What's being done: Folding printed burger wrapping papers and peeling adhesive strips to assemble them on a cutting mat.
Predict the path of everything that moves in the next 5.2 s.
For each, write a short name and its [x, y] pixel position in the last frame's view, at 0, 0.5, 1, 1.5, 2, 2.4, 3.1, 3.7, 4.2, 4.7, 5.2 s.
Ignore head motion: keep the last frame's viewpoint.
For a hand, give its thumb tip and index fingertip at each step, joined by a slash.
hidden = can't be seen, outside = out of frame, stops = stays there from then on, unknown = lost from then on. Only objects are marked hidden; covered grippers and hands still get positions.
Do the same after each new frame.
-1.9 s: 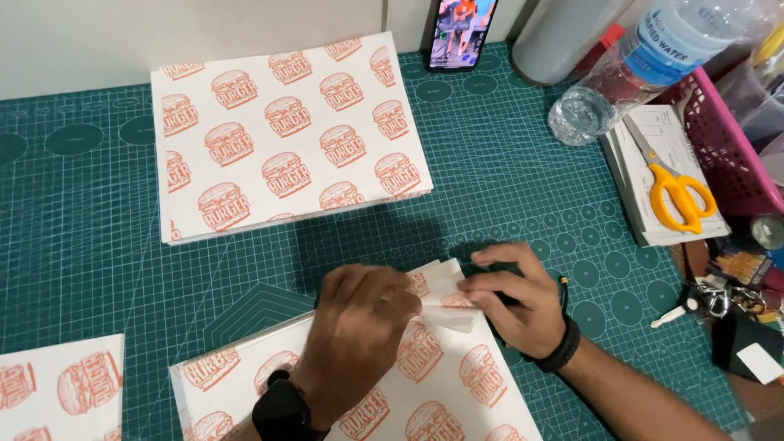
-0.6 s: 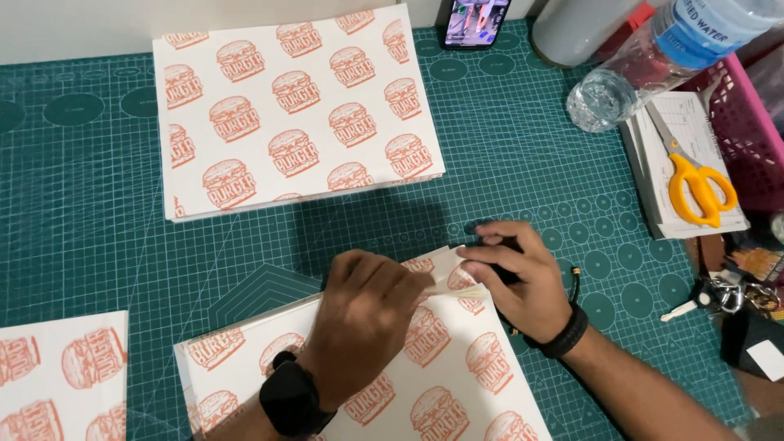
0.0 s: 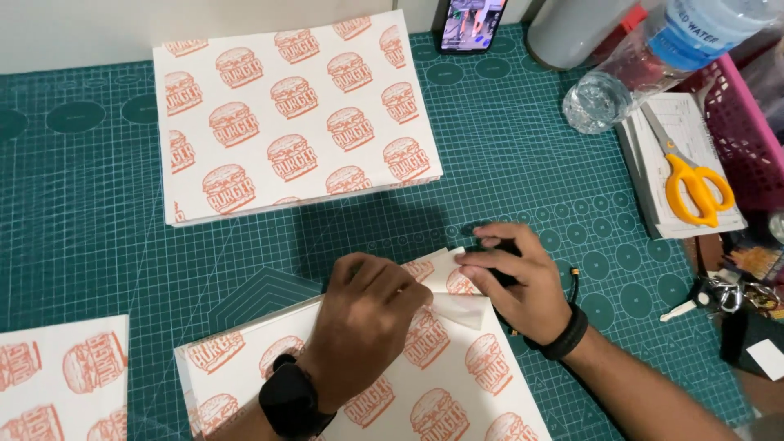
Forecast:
left hand: [409, 288]/[420, 304] [408, 288]/[423, 292] [412, 286]/[423, 295] [406, 288]/[420, 296] [412, 284]/[421, 295] [405, 285]/[425, 287] [408, 286]/[420, 299] [402, 288]/[418, 304] [407, 289]/[422, 298] stops
right hand: [469, 270]/[461, 259] [468, 269]/[462, 255] [468, 269]/[463, 259] [471, 269]/[464, 261] [472, 269]/[465, 261] [473, 268]/[469, 252] [469, 272]/[463, 266] [486, 271]/[478, 261] [482, 274]/[475, 269] stops

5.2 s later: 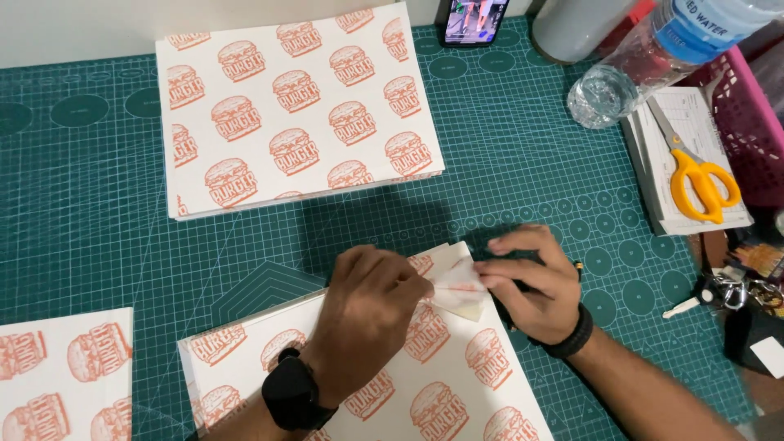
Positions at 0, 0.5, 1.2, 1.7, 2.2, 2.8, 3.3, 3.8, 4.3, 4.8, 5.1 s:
right hand: [485, 273]/[479, 263] [477, 273]/[473, 266] [476, 272]/[471, 262] [467, 266]/[464, 252] [477, 263]/[473, 250] [471, 263]/[466, 250] [476, 260]/[469, 246] [479, 262]/[476, 247] [482, 263]/[477, 250] [477, 264]/[475, 249] [472, 267]/[467, 261]

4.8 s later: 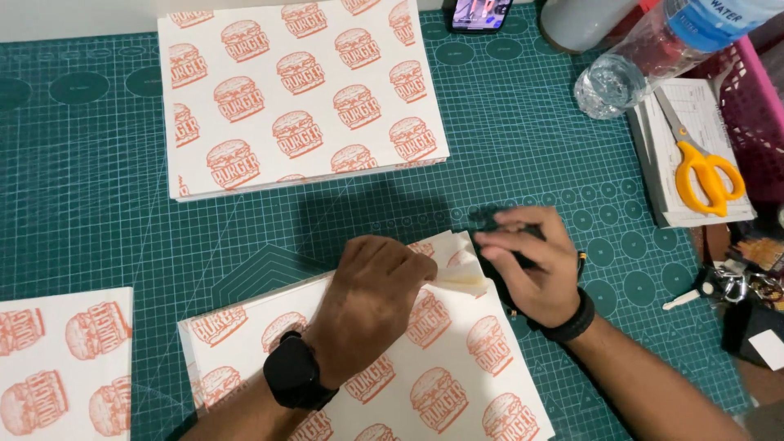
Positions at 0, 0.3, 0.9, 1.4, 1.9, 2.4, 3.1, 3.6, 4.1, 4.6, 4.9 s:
left hand: [412, 272]/[430, 278] [409, 275]/[430, 279] [412, 271]/[428, 278] [414, 271]/[437, 262] [409, 268]/[440, 260] [407, 269]/[437, 269] [413, 269]/[431, 276] [424, 271]/[432, 272] [424, 270]/[433, 266] [419, 273]/[431, 269] [417, 273]/[430, 273]
right hand: [481, 252]/[480, 237] [476, 256]/[471, 249] [468, 256]/[468, 242] [474, 253]/[471, 239] [472, 252]/[469, 237] [474, 252]/[470, 238] [465, 256]/[463, 247] [468, 253]/[466, 244] [475, 251]/[469, 239] [476, 253]/[471, 240] [477, 256]/[471, 252]

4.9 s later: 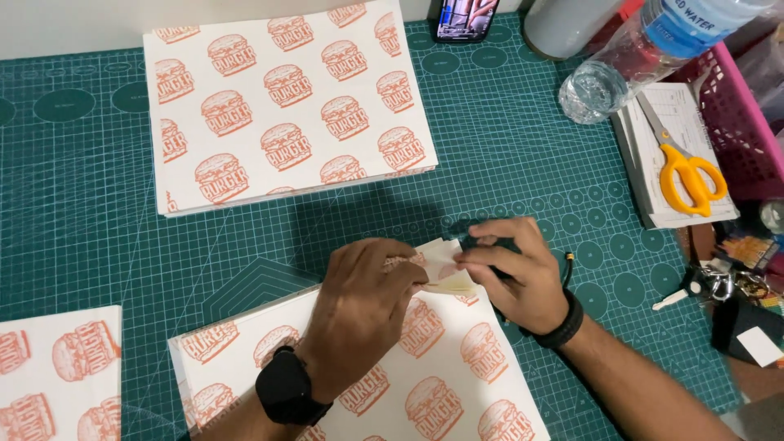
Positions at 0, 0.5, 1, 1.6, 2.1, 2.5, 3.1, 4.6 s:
right hand: [467, 262]/[462, 258] [462, 260]/[457, 256] [463, 255]/[455, 247] [456, 264]/[459, 249] [471, 264]/[470, 255] [456, 262]/[459, 253] [464, 274]/[489, 244] [463, 267]/[460, 265]

